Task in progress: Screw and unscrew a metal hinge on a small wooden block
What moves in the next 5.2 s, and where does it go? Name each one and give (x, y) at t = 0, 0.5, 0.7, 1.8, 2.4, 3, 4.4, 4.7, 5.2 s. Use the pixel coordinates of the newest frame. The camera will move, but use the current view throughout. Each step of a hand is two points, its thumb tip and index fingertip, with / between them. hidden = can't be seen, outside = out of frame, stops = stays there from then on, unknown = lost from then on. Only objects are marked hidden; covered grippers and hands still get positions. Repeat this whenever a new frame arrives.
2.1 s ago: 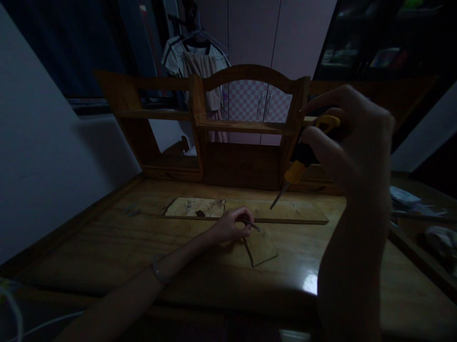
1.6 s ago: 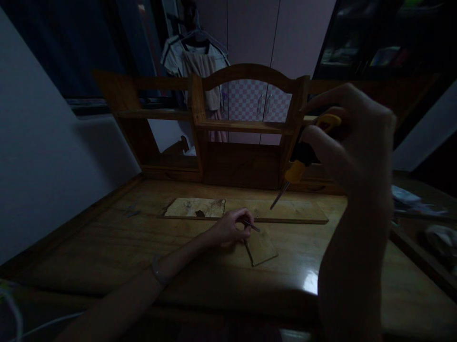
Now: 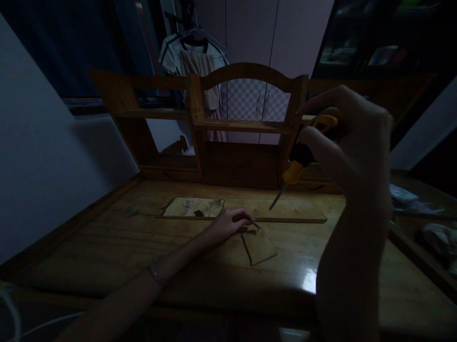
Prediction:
small metal hinge: (253, 226) (253, 228) (254, 228) (253, 232) (252, 231) (253, 231) (253, 236) (252, 237) (248, 231)
left hand: (251, 222)/(254, 220) (253, 225)/(253, 223) (253, 227)/(254, 225) (248, 232)/(252, 229) (244, 231)/(250, 229) stops
right hand: (305, 132)/(304, 115) (304, 131)/(303, 115) (303, 131)/(302, 114) (301, 133)/(301, 114) (299, 134)/(297, 117) stops

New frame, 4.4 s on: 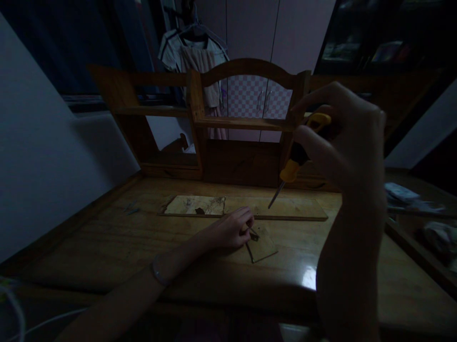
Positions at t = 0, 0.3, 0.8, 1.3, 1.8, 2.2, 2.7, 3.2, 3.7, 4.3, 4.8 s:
small metal hinge: (253, 234) (253, 234) (249, 229) (247, 226) (247, 224) (248, 224) (248, 225) (247, 227) (248, 225) hidden hidden

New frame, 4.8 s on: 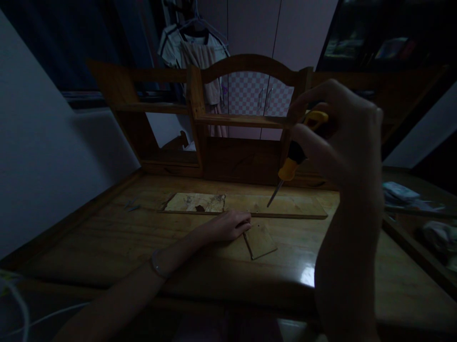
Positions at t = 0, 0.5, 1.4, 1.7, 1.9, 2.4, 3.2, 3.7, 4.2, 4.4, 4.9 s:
yellow and black screwdriver: (294, 157) (295, 157) (269, 183) (271, 191) (270, 191) (269, 191) (267, 192) (269, 192) (278, 190) stops
small metal hinge: hidden (250, 210) (247, 216) (248, 215) (248, 216) (249, 217) stops
left hand: (251, 226)/(249, 228) (248, 212)/(250, 213) (248, 216)/(248, 216) (249, 213)/(248, 216) (248, 212)/(246, 217) (249, 213)/(247, 217) (249, 214)/(248, 218) (250, 217)/(249, 217) stops
right hand: (298, 128)/(295, 113) (300, 127)/(295, 112) (272, 168)/(268, 168) (271, 176)/(269, 178) (270, 177)/(268, 178) (268, 177)/(267, 178) (262, 178)/(267, 180) (267, 177)/(269, 177) (275, 176)/(278, 177) stops

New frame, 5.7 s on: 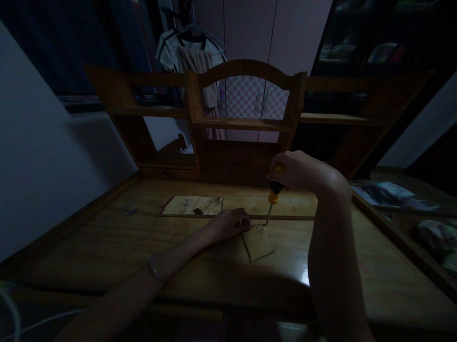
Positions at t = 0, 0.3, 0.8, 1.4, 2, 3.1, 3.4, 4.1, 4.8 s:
small metal hinge: (247, 223) hidden hidden hidden hidden (246, 213) stops
left hand: (249, 227)/(250, 225) (249, 225)/(252, 224) (249, 227)/(252, 226) (250, 228)/(252, 226) (250, 229)/(252, 228) (246, 216)/(244, 217) stops

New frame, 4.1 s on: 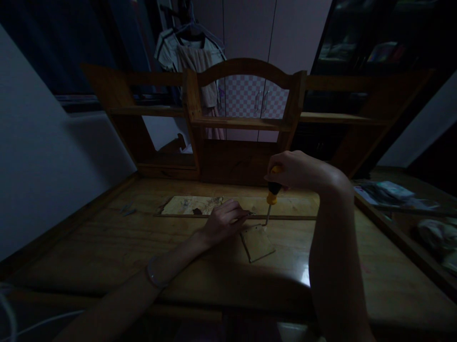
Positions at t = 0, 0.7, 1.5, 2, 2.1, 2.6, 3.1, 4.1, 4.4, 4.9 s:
yellow and black screwdriver: (273, 192) (274, 192) (265, 184) (266, 180) (265, 180) (259, 183) (264, 189) (303, 255) (297, 256) (295, 254)
left hand: (247, 217)/(248, 216) (247, 217)/(247, 219) (248, 219)/(250, 219) (246, 216)/(252, 213) (247, 216)/(252, 213) (245, 213)/(247, 213) (242, 206)/(244, 208) (245, 217)/(242, 203) (245, 216)/(243, 201) (246, 215)/(244, 198)
right hand: (268, 177)/(272, 178) (269, 176)/(272, 177) (261, 171)/(263, 171) (265, 168)/(265, 169) (262, 168)/(262, 169) (257, 180)/(253, 173) (262, 184)/(261, 177) (313, 267)/(317, 259) (303, 265)/(302, 258) (300, 263)/(303, 256)

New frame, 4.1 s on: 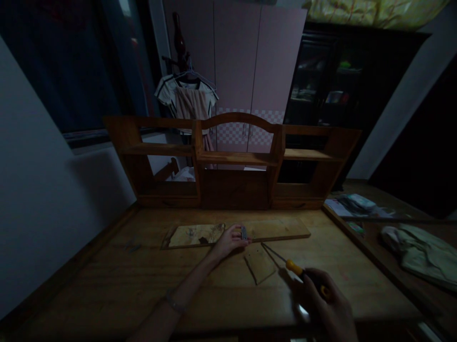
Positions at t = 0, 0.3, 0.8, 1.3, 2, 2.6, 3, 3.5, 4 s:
small metal hinge: (244, 233) (244, 233) (244, 231) (246, 233) (247, 235) (247, 248) (248, 248) (248, 249) (251, 255)
left hand: (249, 243)/(244, 229) (249, 242)/(245, 227) (249, 240)/(245, 224) (252, 242)/(247, 227) (252, 246)/(250, 230) (249, 242)/(253, 239) (251, 248)/(258, 243) (250, 252)/(257, 247) (248, 258)/(262, 251)
right hand: (307, 281)/(309, 273) (299, 280)/(298, 274) (297, 279)/(298, 272) stops

